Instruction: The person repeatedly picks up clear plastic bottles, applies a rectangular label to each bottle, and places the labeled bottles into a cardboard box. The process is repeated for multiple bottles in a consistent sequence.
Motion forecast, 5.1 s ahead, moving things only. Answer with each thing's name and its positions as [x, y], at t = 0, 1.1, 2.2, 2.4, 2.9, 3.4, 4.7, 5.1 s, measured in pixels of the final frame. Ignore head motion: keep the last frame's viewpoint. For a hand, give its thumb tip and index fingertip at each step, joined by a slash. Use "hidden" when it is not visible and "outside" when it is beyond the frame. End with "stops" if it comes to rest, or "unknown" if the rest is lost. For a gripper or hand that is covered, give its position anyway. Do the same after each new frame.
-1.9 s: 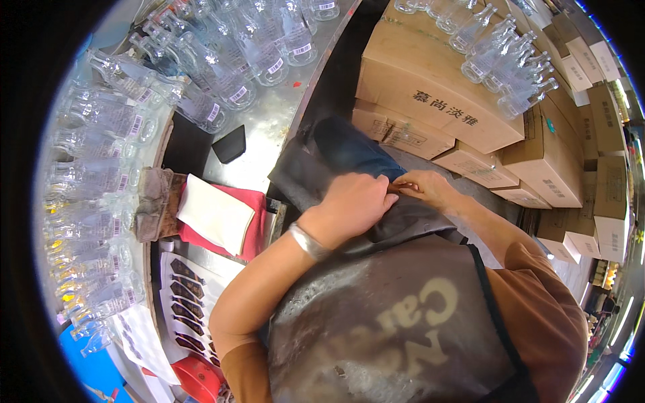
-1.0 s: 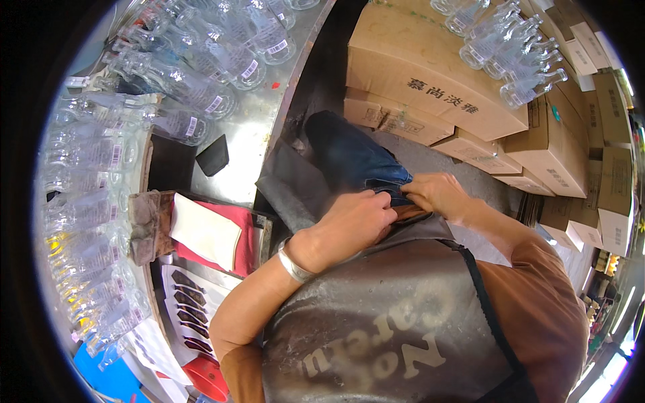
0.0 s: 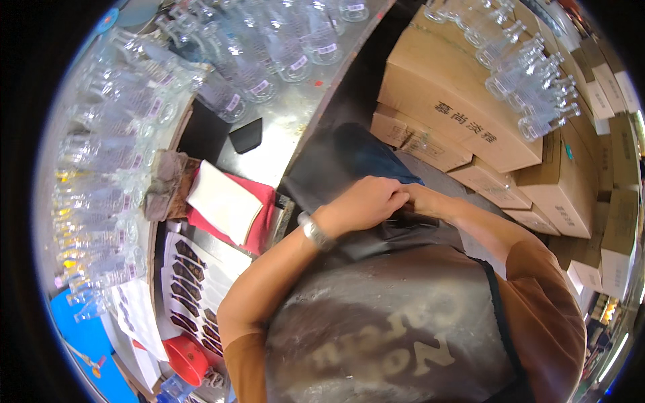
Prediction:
small white tissue: hidden hidden [397, 136] [376, 125] [358, 111] [287, 53] [395, 235] [395, 233]
large white tissue sheet: hidden hidden [400, 136] [383, 127] [364, 117] [290, 56] [395, 235] [395, 233]
crumpled white tissue wad: hidden hidden [420, 148] [415, 140] [406, 157] [427, 149] [408, 194] hidden
left hand: [403, 199]/[393, 199] [404, 191]/[396, 189] [402, 148]/[400, 116] [379, 129]/[379, 121] [336, 89]/[359, 96] [306, 58]/[321, 69] [382, 245]/[391, 226] [381, 241]/[392, 223]
right hand: [391, 210]/[382, 203] [395, 183]/[395, 178] [416, 119]/[398, 140] [418, 109]/[390, 139] [395, 135]/[373, 159] [414, 157]/[403, 165] [417, 199]/[419, 192] [390, 170]/[386, 163]

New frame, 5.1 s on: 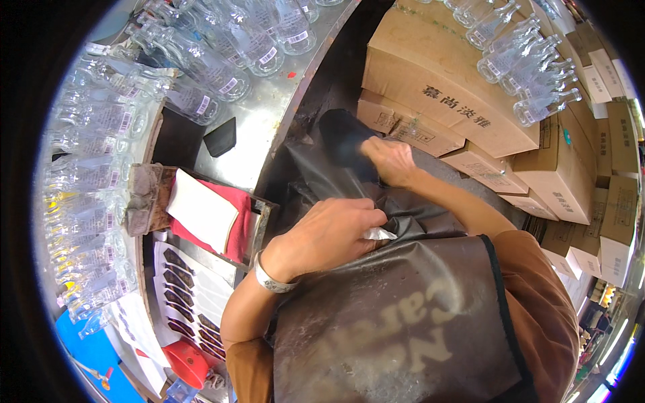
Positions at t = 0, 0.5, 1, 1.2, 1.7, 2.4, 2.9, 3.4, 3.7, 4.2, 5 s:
small white tissue: [380, 234] [378, 234] [276, 155] [270, 151] [268, 146] [280, 132] [233, 196] [268, 315] [263, 353] [261, 352] [258, 348]
large white tissue sheet: [380, 234] [378, 234] [276, 155] [273, 150] [276, 134] [288, 124] [248, 174] [257, 368] outside hidden hidden
left hand: [366, 243]/[376, 224] [366, 242]/[375, 223] [266, 140]/[287, 112] [247, 133]/[267, 97] [202, 145]/[216, 132] [238, 120]/[246, 116] [212, 146]/[224, 153] [228, 336]/[235, 314] [265, 368]/[260, 367] [261, 365]/[250, 373] [265, 352]/[261, 355]
right hand: [378, 160]/[373, 153] [392, 172]/[386, 161] [376, 146]/[360, 113] [285, 155]/[274, 116] [310, 50]/[294, 70] [293, 49]/[287, 72] [259, 183]/[258, 173] [191, 332]/[258, 344] outside outside outside

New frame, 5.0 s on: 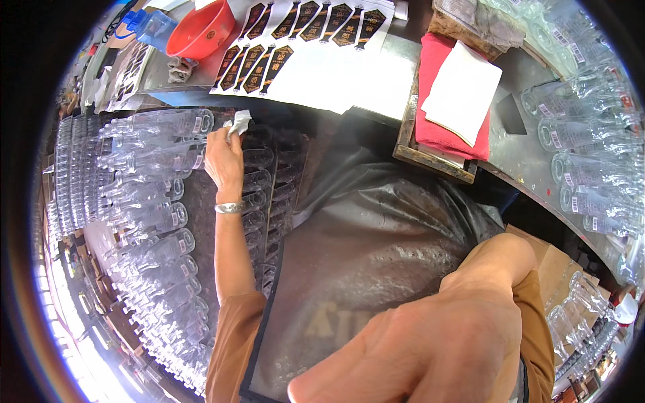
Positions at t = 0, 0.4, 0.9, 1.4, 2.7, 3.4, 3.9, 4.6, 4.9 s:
small white tissue: [239, 123] [297, 137] [291, 136] [313, 148] [263, 166] [258, 167] [256, 169] [269, 167] [270, 168]
left hand: [236, 133]/[230, 127] [294, 144]/[290, 142] [287, 145]/[287, 139] [310, 151]/[312, 143] [268, 175]/[263, 168] [265, 167]/[253, 166] [264, 172]/[236, 164] [276, 175]/[264, 168] [281, 172]/[273, 167]
right hand: outside outside outside [373, 346]/[358, 302] [524, 401]/outside outside outside outside/[459, 388] [450, 400]/[465, 390]

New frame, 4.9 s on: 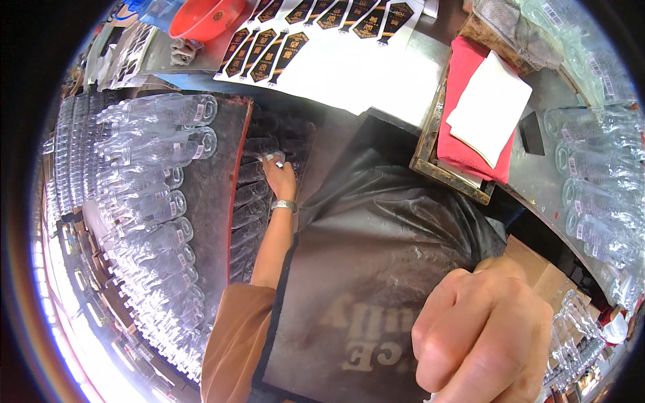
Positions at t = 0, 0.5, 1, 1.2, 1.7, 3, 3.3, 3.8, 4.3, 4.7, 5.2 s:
large white tissue sheet: hidden [434, 391] [430, 391] [429, 391] [429, 390] [445, 169] [450, 173] [552, 386] hidden hidden hidden
left hand: [285, 163]/[277, 157] [284, 166]/[279, 161] [285, 169]/[277, 160] [289, 166]/[278, 158] [276, 162]/[269, 157] [328, 143]/[319, 143] [448, 166]/[443, 142] [541, 371]/[558, 354] outside outside outside
right hand: outside outside outside outside outside [462, 170]/[426, 146] [460, 183]/[458, 125] [563, 377]/[565, 362] outside outside unknown

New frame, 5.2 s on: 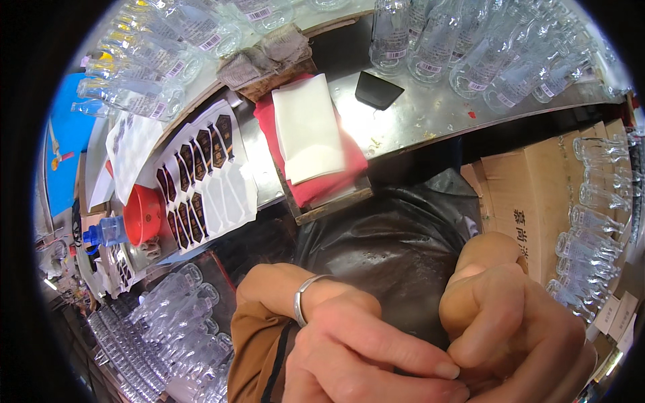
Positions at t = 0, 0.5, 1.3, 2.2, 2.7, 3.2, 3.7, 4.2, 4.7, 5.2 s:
clear glass bottle: [597, 149] [597, 149] [597, 149] [597, 149] [597, 149] [597, 149] [626, 158] [458, 144] [307, 101] [299, 113]
black scraper card: [378, 91] [378, 91] [378, 91] [378, 91] [378, 91] [378, 91] [378, 91] [378, 91] [360, 94] [382, 116]
left hand: outside outside/[371, 401] [424, 393]/[397, 376] [454, 180]/[488, 164] [369, 144]/[372, 124] [357, 137]/[357, 118] [332, 167]/[339, 140] [431, 197]/[425, 96] [292, 102]/[276, 86] [321, 166]/[284, 113]
right hand: outside outside outside [627, 121]/[629, 120] [573, 43]/[573, 57] [594, 53]/[592, 53] [605, 133]/[605, 131] [541, 98]/[530, 60] [364, 105]/[359, 83] [361, 83]/[348, 95]

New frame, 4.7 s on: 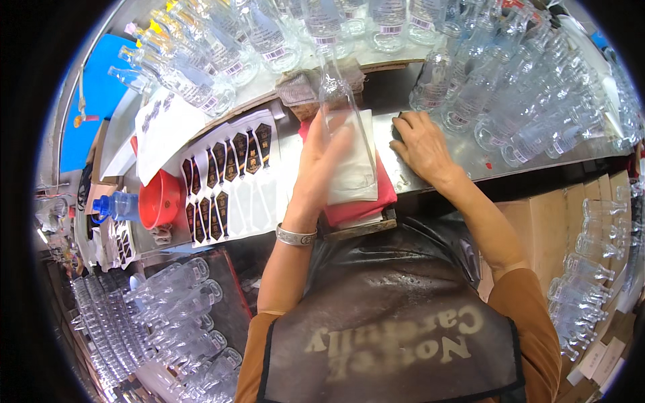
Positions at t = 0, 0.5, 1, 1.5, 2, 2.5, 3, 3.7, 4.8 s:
clear glass bottle: [346, 126] [338, 135] stops
black scraper card: [397, 131] [417, 156] [389, 179] [390, 185] [428, 167] [431, 158] [434, 161] [438, 156] [428, 155]
black and gold tie-shaped label: [252, 153] [252, 153] [252, 153] [252, 153] [251, 147] [261, 193] [264, 216] hidden hidden
left hand: [344, 129]/[327, 108] [356, 191]/[337, 138] [352, 191]/[319, 141] [348, 195]/[319, 146] [278, 183]/[254, 161] [298, 239]/[268, 205] [267, 238]/[268, 228] [132, 197]/[135, 206] [310, 118]/[320, 99]
right hand: [398, 141]/[398, 120] [404, 124]/[389, 131] [367, 182]/[366, 158] [368, 187]/[369, 156] [430, 144]/[415, 143] [433, 144]/[425, 132] [436, 145]/[428, 136] [439, 141]/[432, 135] [423, 124]/[407, 135]

